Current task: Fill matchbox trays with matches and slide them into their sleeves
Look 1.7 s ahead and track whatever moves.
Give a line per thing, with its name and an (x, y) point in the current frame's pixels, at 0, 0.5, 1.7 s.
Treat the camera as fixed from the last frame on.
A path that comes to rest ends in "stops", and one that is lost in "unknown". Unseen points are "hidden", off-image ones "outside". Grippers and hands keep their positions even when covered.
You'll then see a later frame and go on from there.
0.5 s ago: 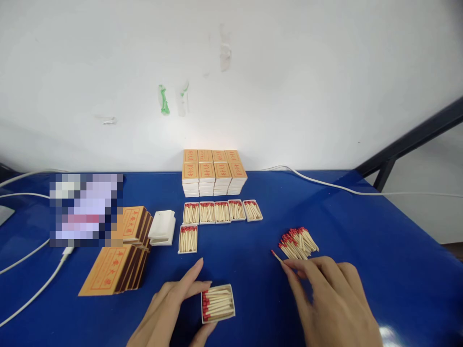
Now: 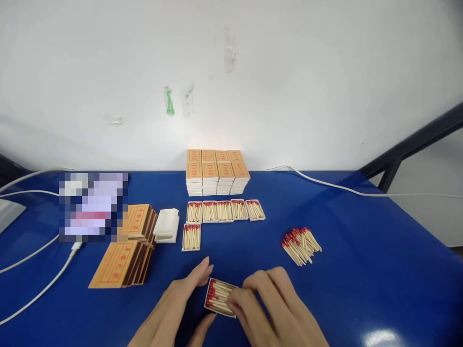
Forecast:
white matchbox tray filled with matches: (221, 299) (220, 298) (221, 289)

